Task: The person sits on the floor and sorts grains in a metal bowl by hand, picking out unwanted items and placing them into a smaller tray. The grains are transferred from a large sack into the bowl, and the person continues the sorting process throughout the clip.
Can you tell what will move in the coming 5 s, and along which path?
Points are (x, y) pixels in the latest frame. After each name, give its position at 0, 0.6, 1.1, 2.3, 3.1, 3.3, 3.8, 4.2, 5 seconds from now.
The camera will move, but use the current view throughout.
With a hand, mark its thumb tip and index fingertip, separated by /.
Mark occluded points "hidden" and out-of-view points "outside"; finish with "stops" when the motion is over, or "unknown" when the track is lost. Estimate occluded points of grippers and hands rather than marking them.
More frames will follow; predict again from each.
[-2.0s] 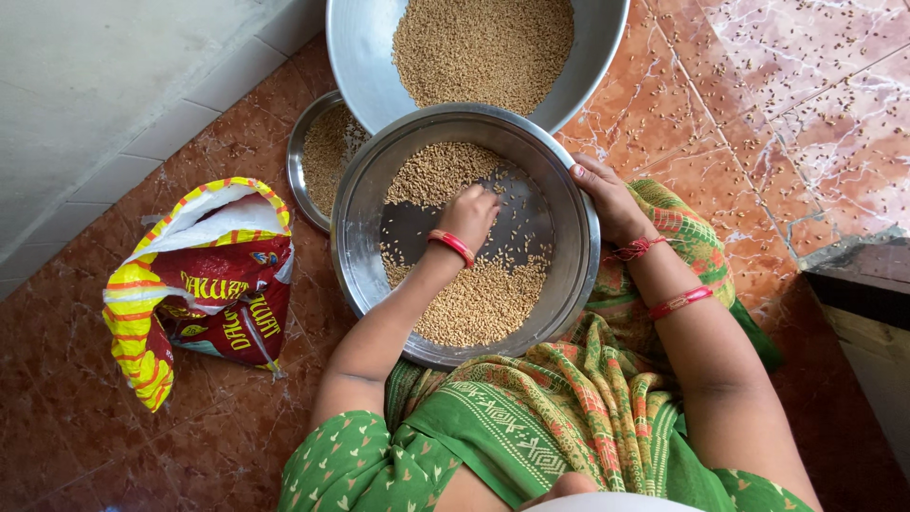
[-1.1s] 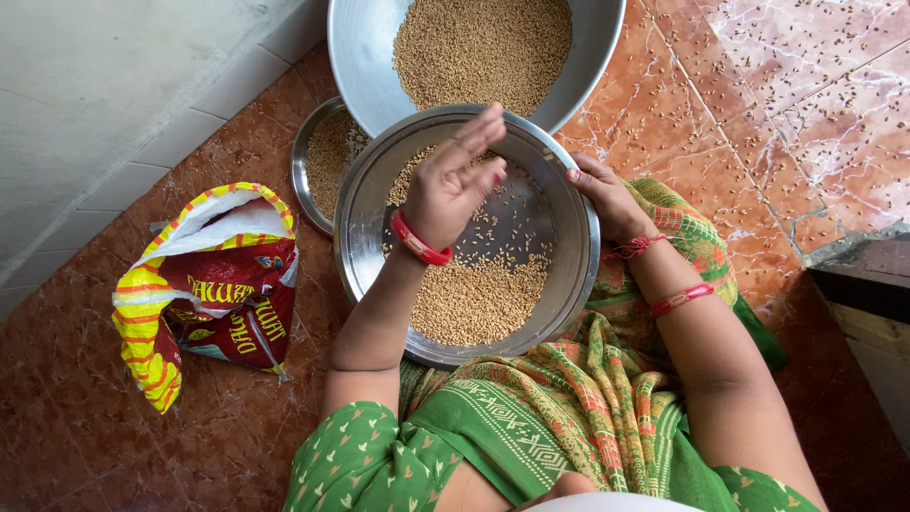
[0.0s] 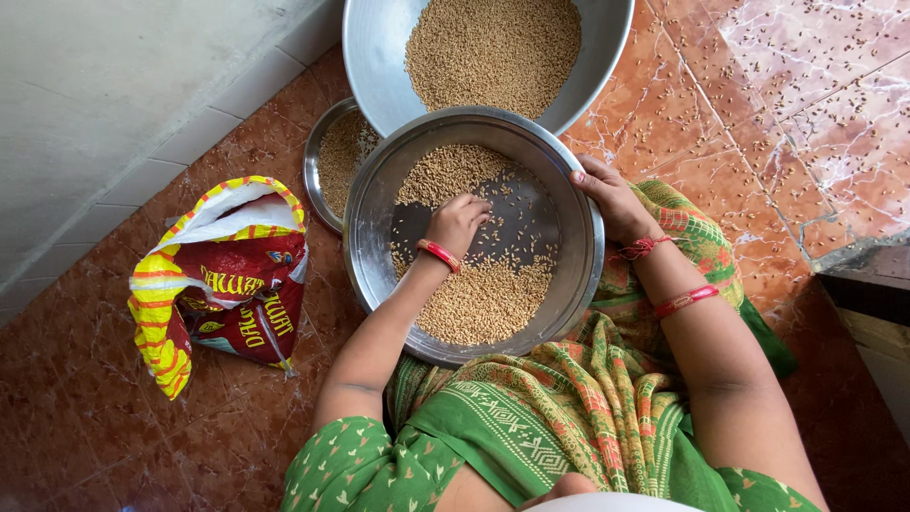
left hand: (487, 216)/(487, 207) (479, 204)/(476, 205) (503, 171)/(511, 157) (473, 295)/(475, 293) (470, 222)/(466, 219) (459, 220)/(456, 221) (464, 257)/(460, 255) (471, 258)/(466, 255) (491, 223)/(487, 224)

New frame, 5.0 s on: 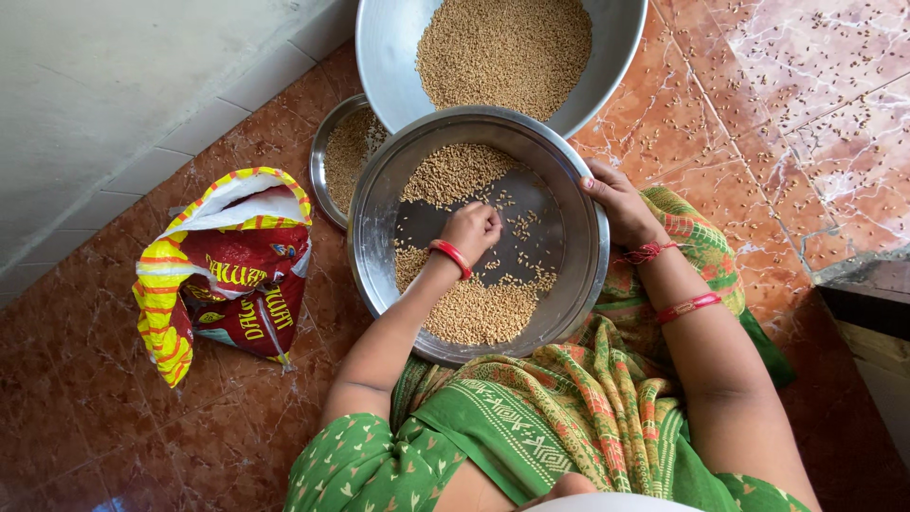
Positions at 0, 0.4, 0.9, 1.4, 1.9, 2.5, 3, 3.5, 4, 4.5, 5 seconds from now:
left hand: (497, 225)/(492, 226) (493, 250)/(492, 248) (493, 243)/(491, 244) (516, 247)/(514, 245) (486, 241)/(487, 239) (500, 265)/(495, 264) (485, 261)/(483, 260) (479, 258)/(479, 255) (487, 258)/(485, 259) (473, 269)/(468, 270) (483, 271)/(478, 269)

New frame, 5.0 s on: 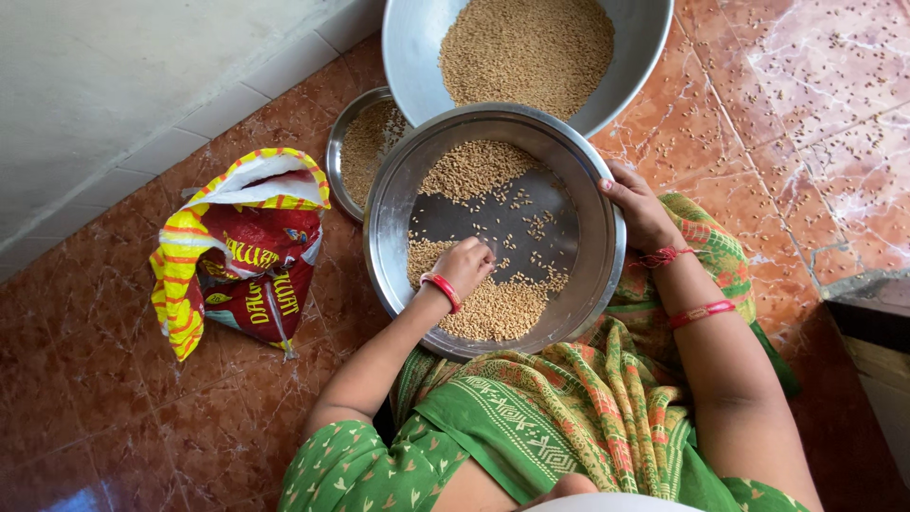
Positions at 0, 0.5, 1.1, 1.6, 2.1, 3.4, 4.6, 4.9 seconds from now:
left hand: (490, 264)/(485, 263) (400, 195)/(400, 194) (411, 215)/(413, 204) (418, 219)/(427, 217) (428, 232)/(426, 229) (504, 238)/(499, 224) (461, 226)/(460, 219) (465, 229)/(459, 223)

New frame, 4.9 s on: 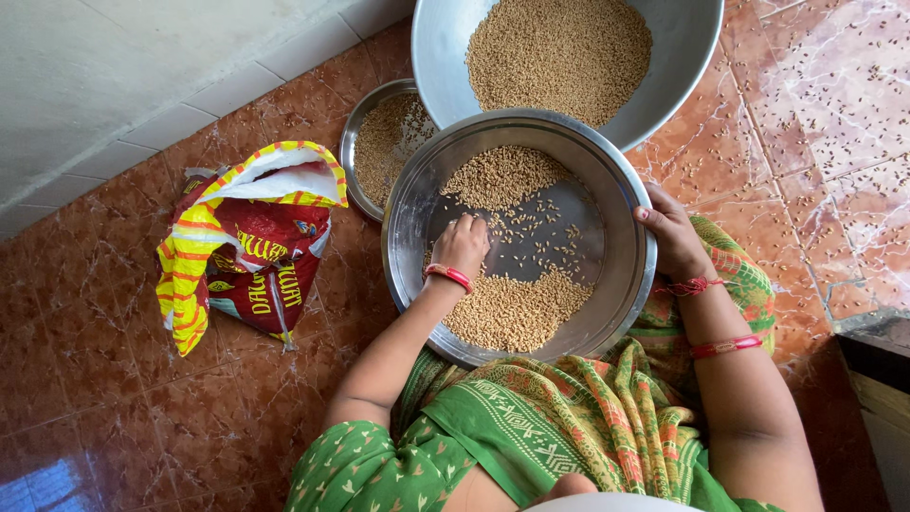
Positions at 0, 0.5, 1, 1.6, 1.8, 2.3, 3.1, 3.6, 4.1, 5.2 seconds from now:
shallow steel sorting bowl: (519, 240) (514, 240) (515, 241) (514, 243) (515, 245) (513, 244) (513, 243) (514, 244) (520, 241) (493, 243)
left hand: (485, 235)/(479, 228) (498, 247)/(496, 248) (515, 243)/(510, 243) (522, 259)/(518, 256) (519, 250)/(518, 253) (545, 235)/(541, 232) (531, 259)/(533, 256) (540, 261)/(543, 259) (392, 181)/(367, 143) (425, 205)/(392, 159)
right hand: (639, 211)/(622, 182) (636, 208)/(620, 185) (634, 212)/(619, 190) (633, 212)/(619, 191) (633, 211)/(618, 192) (630, 214)/(613, 194) (630, 213)/(614, 195) (629, 215)/(615, 192) (642, 203)/(623, 185) (607, 198)/(603, 172)

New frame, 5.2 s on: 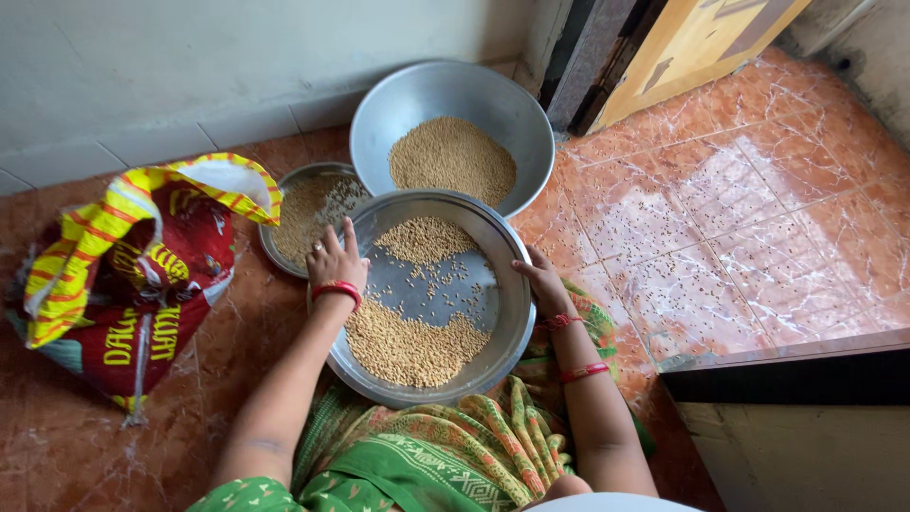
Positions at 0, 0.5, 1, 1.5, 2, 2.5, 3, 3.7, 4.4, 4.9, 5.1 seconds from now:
shallow steel sorting bowl: (424, 299) (434, 301) (442, 294) (454, 298) (429, 294) (421, 286) (428, 286) (439, 290) (440, 292) (430, 284) (427, 284)
left hand: (366, 262)/(343, 218) (372, 264)/(347, 220) (373, 261)/(350, 222) (374, 270)/(361, 234) (351, 259)/(346, 226) (364, 258)/(342, 217) (372, 254)/(352, 209) (468, 256)/(469, 255) (476, 260)/(470, 260) (469, 248)/(461, 242) (426, 194)/(424, 200)
right hand: (514, 263)/(510, 248) (518, 259)/(517, 240) (504, 402)/(472, 362) (458, 408)/(438, 375) (496, 376)/(484, 349) (520, 303)/(514, 280) (520, 252)/(522, 229) (531, 253)/(533, 227) (532, 249)/(533, 228) (529, 240)/(529, 217) (527, 242)/(528, 218)

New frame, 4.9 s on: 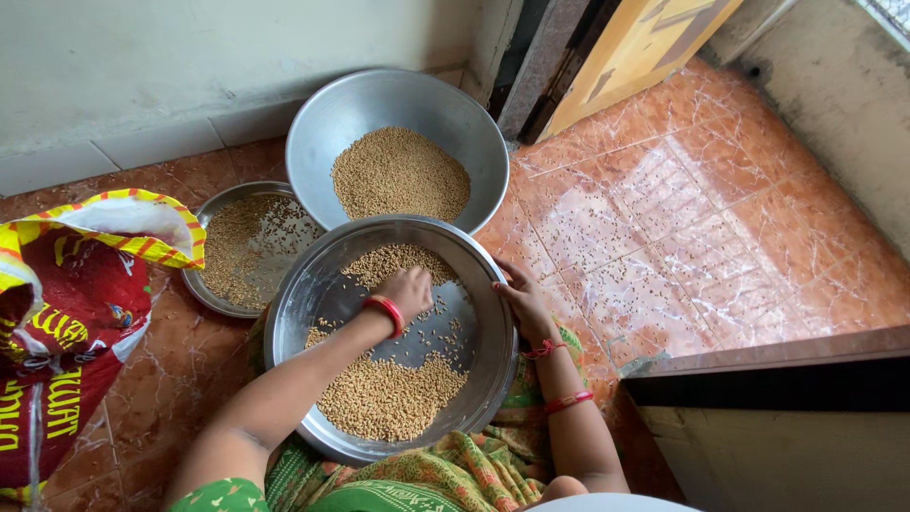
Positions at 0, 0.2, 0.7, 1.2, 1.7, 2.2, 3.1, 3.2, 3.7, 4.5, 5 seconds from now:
shallow steel sorting bowl: (391, 340) (388, 341) (406, 350) (408, 350) (408, 352) (406, 350) (413, 351) (413, 354) (406, 358) (416, 356) (415, 359)
left hand: (429, 293)/(420, 288) (380, 243)/(378, 250) (344, 301)/(339, 282) (419, 385)/(423, 374) (434, 310)/(432, 305) (419, 252)/(404, 236) (420, 254)/(406, 242) (419, 254)/(406, 242) (413, 251)/(402, 241) stops
right hand: (493, 285)/(490, 258) (491, 286)/(489, 260) (495, 295)/(493, 268) (500, 304)/(497, 274) (497, 305)/(494, 277) (506, 311)/(509, 289) (432, 359)/(433, 353) (424, 367)/(425, 362) (425, 390)/(419, 367) (500, 321)/(498, 291) (498, 328)/(499, 327)

